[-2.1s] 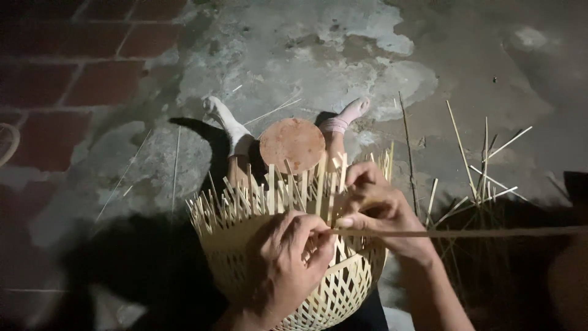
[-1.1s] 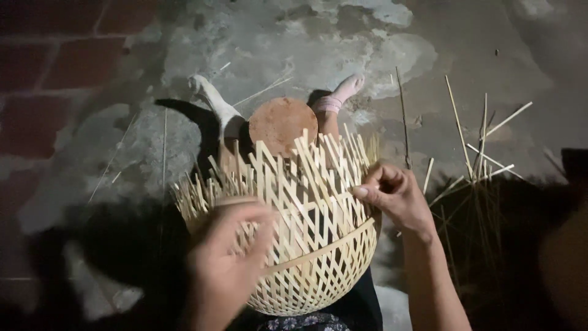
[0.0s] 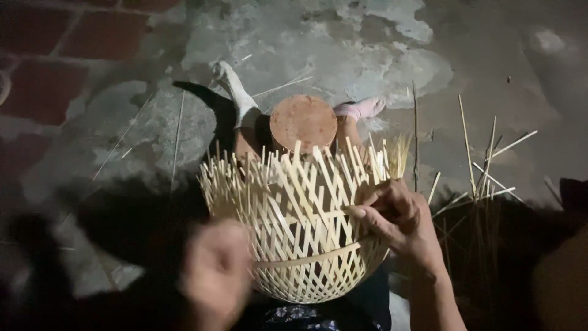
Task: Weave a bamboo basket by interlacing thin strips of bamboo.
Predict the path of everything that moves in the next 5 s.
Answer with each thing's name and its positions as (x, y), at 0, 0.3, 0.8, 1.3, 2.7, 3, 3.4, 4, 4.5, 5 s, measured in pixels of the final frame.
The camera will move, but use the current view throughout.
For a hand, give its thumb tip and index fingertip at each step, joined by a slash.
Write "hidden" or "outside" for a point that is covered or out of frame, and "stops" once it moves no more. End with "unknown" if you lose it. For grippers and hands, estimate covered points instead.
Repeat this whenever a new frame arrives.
woven bamboo basket: (301, 225) (303, 221) (309, 223) (303, 225) (296, 226) (296, 232) (299, 230) (309, 228) (292, 237) (289, 238)
long flat bamboo strip: (347, 211) (437, 197) (470, 256) (467, 262) (464, 182) (439, 185) (355, 209) (360, 208) stops
left hand: (228, 226)/(220, 218) (326, 229)/(329, 207) (335, 232)/(332, 227) (338, 228)/(332, 221) (317, 208)/(319, 201) (331, 216)/(320, 212) (325, 209)/(316, 213) (285, 208)/(278, 192) (246, 204)/(245, 203) (260, 219)/(244, 206)
right hand: (363, 209)/(368, 208) (396, 209)/(402, 210) (346, 218)/(361, 204) (343, 219)/(346, 173) (367, 224)/(389, 210) (365, 208)/(369, 197) (364, 209)/(369, 207) (373, 208)/(377, 206) (368, 208)/(376, 209) (373, 208)/(379, 209)

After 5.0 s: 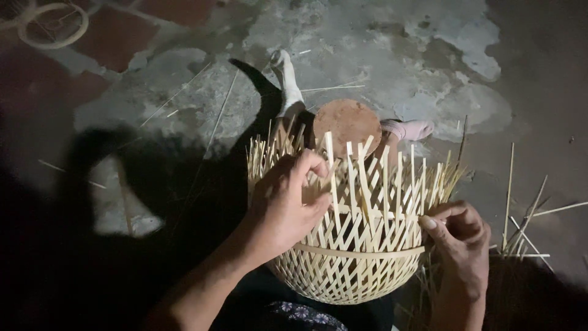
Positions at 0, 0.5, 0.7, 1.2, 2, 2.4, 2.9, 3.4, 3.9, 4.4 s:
woven bamboo basket: (342, 222) (347, 224) (343, 226) (342, 224) (345, 221) (341, 221) (348, 220) (335, 220) (326, 222) (344, 227)
long flat bamboo strip: (415, 218) (416, 220) (414, 221) (412, 220) (411, 219) (405, 220) (409, 219) (440, 218) (471, 226) (505, 228)
left hand: (325, 195)/(319, 177) (338, 202)/(333, 200) (350, 198)/(344, 176) (357, 196)/(350, 162) (375, 199)/(368, 164) (379, 200)/(372, 172) (380, 204)/(370, 176) (329, 181)/(299, 137) (235, 203)/(253, 195) (244, 192)/(248, 190)
right hand: (427, 218)/(433, 221) (428, 220)/(435, 223) (427, 219)/(433, 223) (426, 223)/(429, 225) (424, 221)/(431, 222) (417, 222)/(425, 223) (423, 218)/(429, 221) (417, 219)/(426, 217) (431, 224)/(421, 203) (462, 240)/(455, 210)

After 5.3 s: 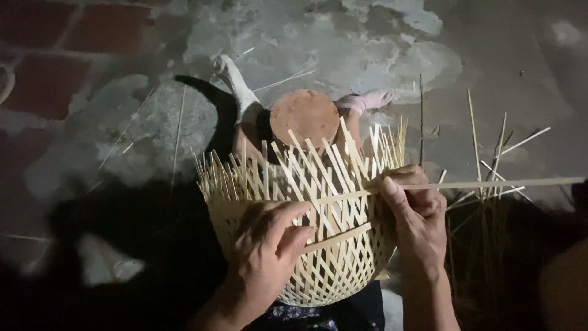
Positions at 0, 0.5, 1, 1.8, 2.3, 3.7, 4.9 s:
woven bamboo basket: (303, 222) (303, 229) (303, 233) (305, 234) (307, 233) (301, 234) (306, 247)
long flat bamboo strip: (446, 186) (465, 220) (464, 232) (458, 263) (460, 262) (435, 188) (355, 233)
left hand: (315, 229)/(303, 204) (319, 213)/(321, 206) (321, 220)/(323, 210) (321, 226)/(324, 216) (323, 230)/(325, 216) (319, 213)/(313, 212) (214, 235)/(226, 228)
right hand: (386, 185)/(374, 186) (356, 207)/(356, 172) (356, 211)/(352, 176) (339, 213)/(334, 185) (332, 210)/(333, 199) (379, 207)/(390, 200) (372, 228)/(381, 222)

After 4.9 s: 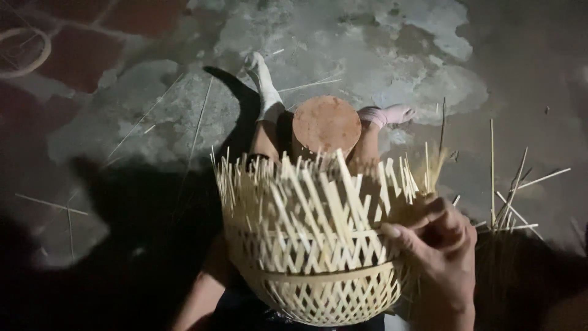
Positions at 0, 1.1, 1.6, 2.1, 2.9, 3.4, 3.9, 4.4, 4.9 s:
woven bamboo basket: (320, 239) (314, 220) (323, 219) (320, 220) (320, 223) (314, 214) (312, 210) (316, 210) (317, 217)
long flat bamboo strip: (377, 231) (462, 233) (470, 268) (466, 272) (400, 205) (383, 213) (382, 206) (384, 201) (384, 207)
left hand: (225, 219)/(237, 213) (350, 220)/(343, 212) (343, 219)/(343, 212) (346, 220)/(344, 210) (334, 216)/(329, 208) (316, 231)/(308, 223) (322, 271)/(325, 247) (301, 301)/(324, 240) (277, 247)/(282, 229)
right hand: (396, 227)/(406, 222) (402, 216)/(413, 195) (370, 205)/(374, 161) (346, 204)/(337, 183) (383, 214)/(399, 203) (397, 205)/(405, 214) (395, 196)/(403, 207) (398, 192)/(406, 200) (402, 199)/(408, 209)

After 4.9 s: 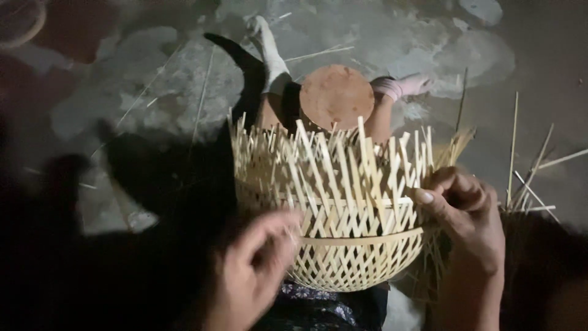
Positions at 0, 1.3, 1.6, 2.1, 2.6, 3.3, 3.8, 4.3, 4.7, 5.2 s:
woven bamboo basket: (331, 207) (325, 217) (326, 216) (329, 217) (331, 216) (330, 219) (329, 219) (330, 221) (331, 220) (328, 215)
long flat bamboo strip: (404, 200) (406, 205) (408, 201) (407, 203) (408, 200) (402, 203) (401, 204) (400, 204) (401, 204) (390, 200)
left hand: (291, 237)/(296, 218) (319, 191)/(306, 179) (319, 197)/(310, 189) (326, 187)/(325, 179) (340, 191)/(345, 168) (346, 184)/(345, 133) (350, 191)/(347, 136) (350, 190)/(345, 192) (354, 194)/(352, 143) (353, 191)/(343, 193)
right hand: (425, 193)/(430, 204) (424, 198)/(427, 205) (424, 194)/(431, 204) (424, 195)/(429, 206) (421, 193)/(430, 205) (420, 196)/(427, 207) (418, 197)/(426, 209) (418, 198)/(427, 209) (416, 198)/(429, 211) (406, 196)/(417, 203)

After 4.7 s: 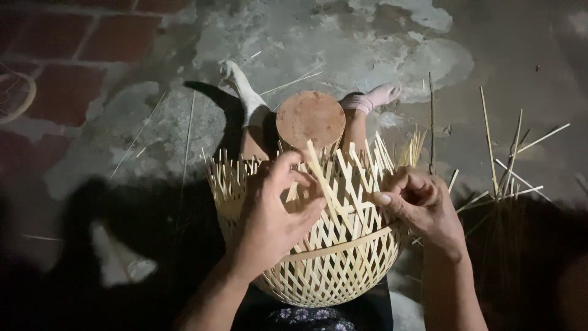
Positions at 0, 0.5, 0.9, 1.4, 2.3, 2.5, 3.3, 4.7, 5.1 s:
woven bamboo basket: (308, 228) (305, 224) (306, 224) (310, 223) (319, 225) (314, 221) (324, 222) (307, 222) (309, 226)
long flat bamboo strip: (369, 204) (363, 202) (360, 202) (356, 204) (358, 204) (359, 202) (414, 198) (407, 220) (408, 237)
left hand: (323, 201)/(312, 157) (320, 198)/(310, 201) (329, 200)/(317, 162) (331, 203)/(302, 155) (346, 188)/(346, 143) (253, 200)/(217, 175) (227, 227)/(239, 215) (316, 218)/(315, 208) (316, 216)/(314, 212)
right hand: (380, 196)/(395, 206) (375, 196)/(387, 201) (373, 197)/(384, 201) (371, 197)/(382, 202) (377, 200)/(387, 202) (376, 196)/(388, 197) (437, 203)/(421, 182) (344, 204)/(337, 172) (341, 200)/(343, 184)

